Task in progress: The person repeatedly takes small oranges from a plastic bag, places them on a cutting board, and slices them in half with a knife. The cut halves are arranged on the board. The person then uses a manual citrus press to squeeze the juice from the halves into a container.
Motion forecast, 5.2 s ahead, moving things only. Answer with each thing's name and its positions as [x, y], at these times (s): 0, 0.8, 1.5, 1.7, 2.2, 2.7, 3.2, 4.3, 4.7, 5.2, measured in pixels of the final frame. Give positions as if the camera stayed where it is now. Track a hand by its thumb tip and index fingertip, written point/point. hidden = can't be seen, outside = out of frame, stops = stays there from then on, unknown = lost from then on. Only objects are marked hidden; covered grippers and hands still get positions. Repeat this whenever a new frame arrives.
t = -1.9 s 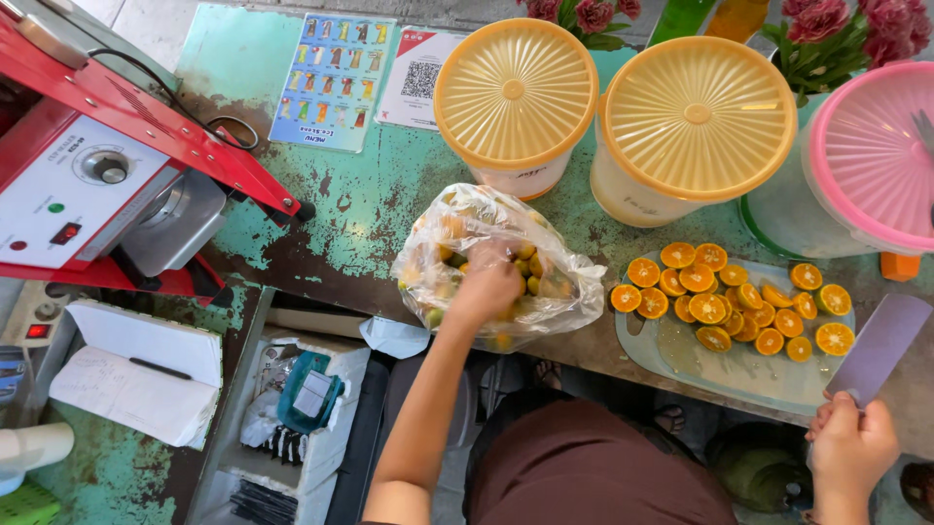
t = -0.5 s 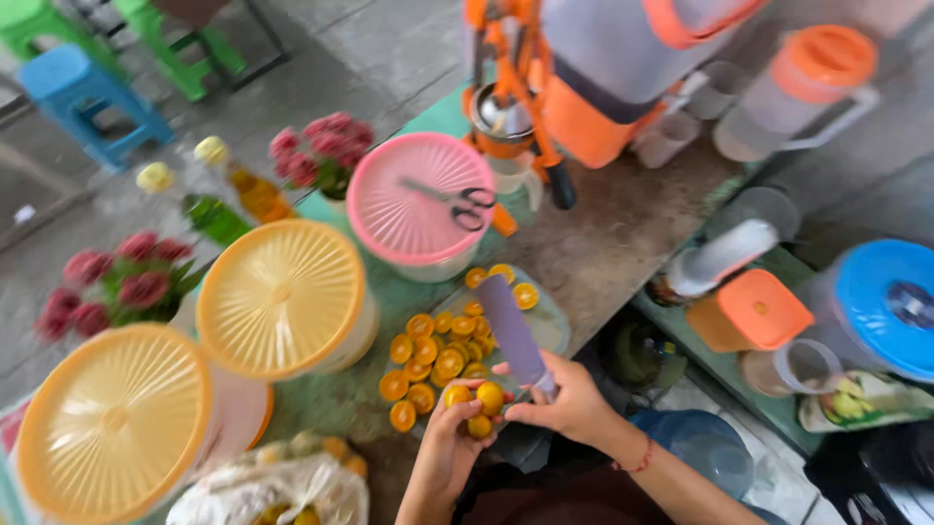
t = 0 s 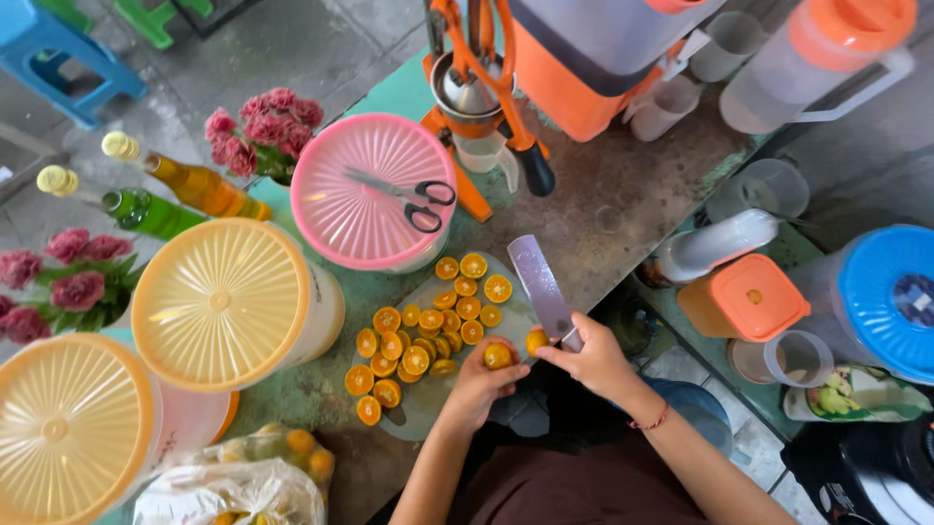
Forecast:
kitchen knife: [555, 311] [550, 292] [545, 317] [522, 313] [565, 322] [556, 323] [574, 283] [598, 265] [592, 290] [554, 311]
small orange: [537, 341] [526, 319] [520, 318] [521, 320] [517, 318] [516, 321] [501, 310] hidden hidden hidden
small orange: [498, 356] [522, 338] [522, 335] [522, 336] [515, 339] [510, 344] [491, 339] [508, 336] [513, 335] [522, 329]
left hand: [520, 367]/[510, 351] [535, 329]/[515, 314] [529, 326]/[516, 328] [529, 326]/[516, 328] [524, 328]/[510, 331] [521, 332]/[508, 336] [497, 328]/[484, 321] [451, 314]/[443, 310] [496, 341]/[501, 320] [523, 337]/[510, 324]
right hand: [540, 352]/[540, 331] [563, 297]/[580, 296] [560, 324]/[570, 320] [541, 322]/[549, 318] [593, 326]/[604, 320] [584, 325]/[588, 318] [593, 288]/[608, 288] [618, 274]/[634, 278] [611, 296]/[627, 295] [576, 313]/[588, 310]

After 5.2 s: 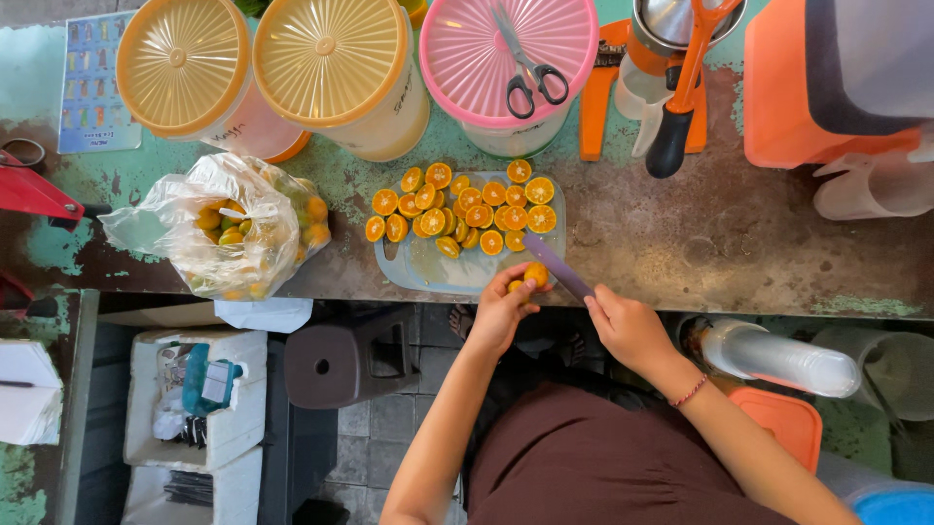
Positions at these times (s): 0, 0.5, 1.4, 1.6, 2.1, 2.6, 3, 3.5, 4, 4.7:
kitchen knife: [572, 283] [558, 267] [539, 268] [544, 273] [544, 279] [618, 264] [641, 279] [633, 282] [624, 288] [569, 295]
small orange: [536, 274] [540, 272] [529, 269] [529, 270] [529, 267] [513, 249] [516, 249] hidden hidden hidden
small orange: [515, 287] [520, 284] [519, 282] [517, 284] [511, 282] [475, 220] [490, 229] [511, 241] [534, 254] [532, 272]
left hand: [531, 282]/[532, 265] [540, 279]/[531, 268] [534, 277]/[519, 270] [534, 278]/[519, 273] [530, 278]/[513, 272] [489, 220]/[483, 189] [536, 268]/[512, 249] [508, 219]/[478, 196] [527, 273]/[532, 235] [537, 282]/[524, 268]
right hand: [588, 300]/[601, 307] [569, 285]/[584, 294] [554, 289]/[567, 289] [560, 296]/[571, 296] [562, 298]/[572, 296] [628, 283]/[639, 297] [649, 295]/[658, 310] [643, 298]/[656, 312] [633, 306]/[647, 322] [585, 315]/[601, 321]

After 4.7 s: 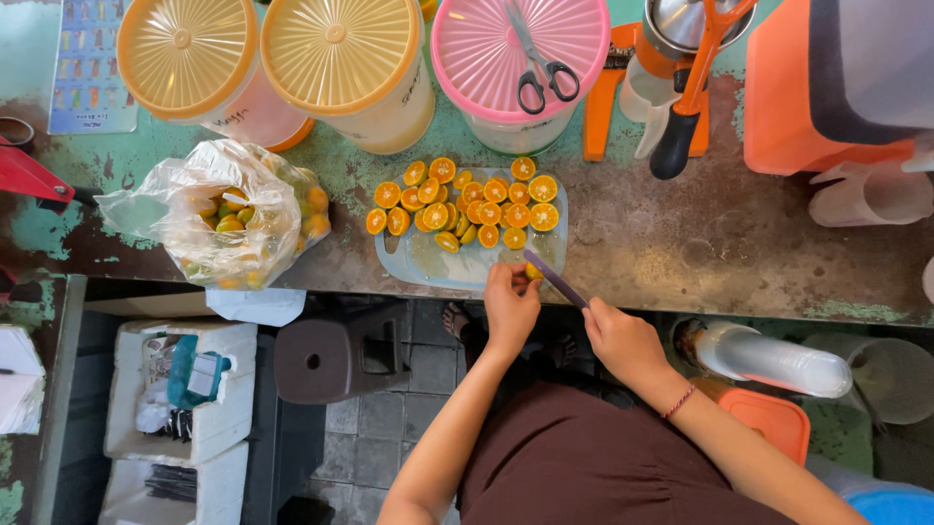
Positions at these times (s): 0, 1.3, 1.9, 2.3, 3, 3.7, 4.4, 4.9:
kitchen knife: [569, 293] [555, 278] [626, 288] [608, 271] [538, 288] [522, 270] [465, 287] [463, 291]
small greenish orange: hidden hidden hidden hidden hidden [251, 199] [430, 266] [425, 260]
left hand: [537, 279]/[525, 266] [534, 279]/[518, 271] [550, 266]/[534, 240] [463, 205]/[441, 170] [242, 188]/[242, 187] [258, 201]/[248, 186] [430, 279]/[425, 254] [429, 271]/[422, 255]
right hand: [585, 314]/[600, 320] [571, 297]/[584, 301] [633, 306]/[644, 321] [613, 288]/[622, 305] [554, 302]/[562, 299] [533, 285]/[542, 283] [474, 308]/[480, 299] [470, 314]/[479, 313]

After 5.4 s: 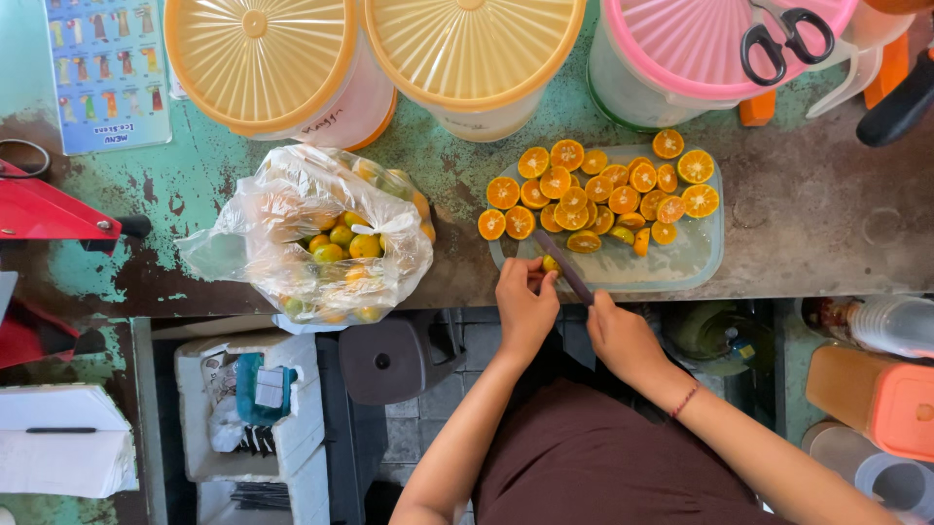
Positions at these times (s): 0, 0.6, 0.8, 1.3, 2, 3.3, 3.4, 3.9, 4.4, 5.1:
kitchen knife: [579, 284] [591, 289] [615, 265] [702, 267] [688, 244] [721, 267] [725, 273] [710, 295] [680, 263] [680, 301]
small orange: hidden hidden hidden hidden hidden [591, 278] [651, 288] [695, 264] [686, 259] [683, 259]
small orange: hidden hidden hidden hidden hidden [543, 285] [608, 287] [664, 272] [660, 271] [654, 264]
left hand: [551, 273]/[542, 264] [546, 278]/[534, 266] [547, 267]/[531, 246] [422, 271]/[421, 273] [365, 192]/[351, 176] [577, 294]/[586, 252] [641, 301]/[654, 270] [679, 276]/[678, 255] [675, 273]/[670, 255] [669, 266]/[662, 252]
right hand: [589, 312]/[599, 311] [613, 310]/[618, 298] [630, 288]/[640, 291] [706, 290]/[717, 299] [693, 272]/[695, 271] [722, 290]/[727, 303] [726, 303]/[731, 300] [714, 325]/[724, 333] [678, 293]/[689, 298] [686, 340]/[694, 338]

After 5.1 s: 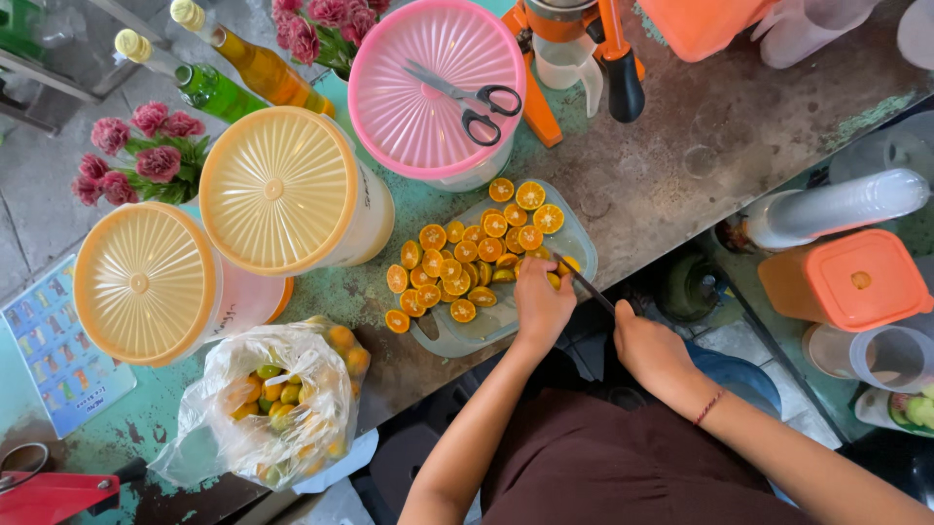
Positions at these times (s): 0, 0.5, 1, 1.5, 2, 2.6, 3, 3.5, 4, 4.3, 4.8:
kitchen knife: [597, 296] [595, 281] [656, 276] [679, 270] [646, 274] [623, 290] [615, 286] [605, 289] [602, 288] [610, 260] [636, 180]
small orange: [566, 267] [573, 260] [582, 255] [549, 217] [545, 207] stops
small orange: [553, 280] [555, 281] [555, 273] [555, 264] [556, 254] [581, 262] [580, 259] [575, 258] stops
left hand: [566, 275]/[553, 267] [568, 274]/[552, 264] [507, 249]/[504, 234] [550, 242]/[549, 211] [558, 276]/[563, 236] [590, 278]/[576, 254] [582, 273]/[572, 257] [578, 270]/[568, 259] [577, 272]/[565, 257] [578, 276]/[559, 254] [580, 268]/[562, 243]
right hand: [620, 326]/[625, 320] [618, 305]/[627, 300] [665, 299]/[677, 306] [685, 293]/[696, 302] [655, 294]/[661, 297] [636, 314]/[647, 319] [623, 312]/[635, 315] [616, 314]/[625, 312] [621, 317]/[628, 311] [629, 283]/[643, 284] [651, 211]/[647, 179]

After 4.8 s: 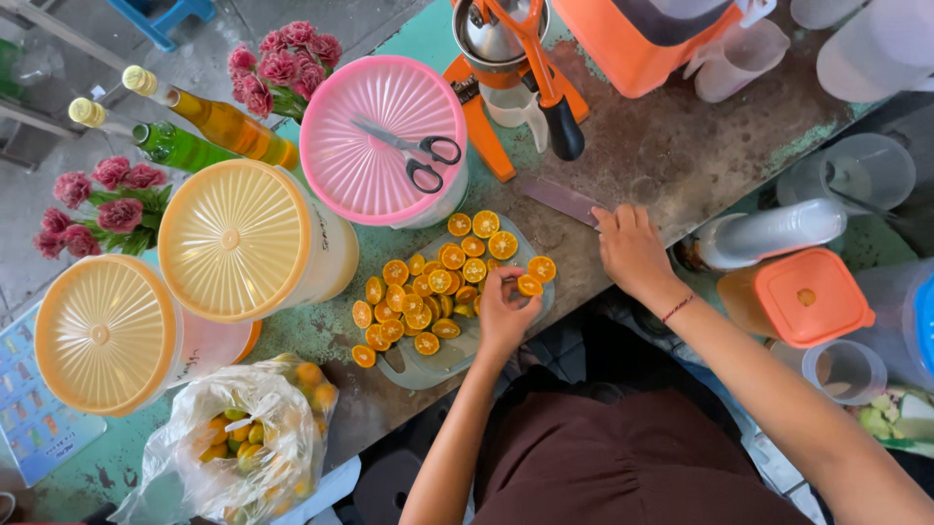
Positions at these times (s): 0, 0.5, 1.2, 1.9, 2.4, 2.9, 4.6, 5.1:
small orange: [530, 284] [529, 276] [473, 306] hidden hidden hidden hidden hidden
small orange half: [541, 268] [550, 259] [521, 262] stops
orange citrus press lever with black grip: [550, 93] [550, 93] [550, 93] [668, 54] outside hidden [581, 101] outside
left hand: [540, 296]/[521, 272] [533, 289]/[520, 266] [487, 310]/[457, 299] [504, 242]/[473, 221] [509, 14]/[491, 11] [449, 3]/outside outside outside
right hand: [602, 240]/[597, 210] [559, 274]/[537, 245] [522, 250]/[512, 214] [714, 172]/[757, 111] unknown

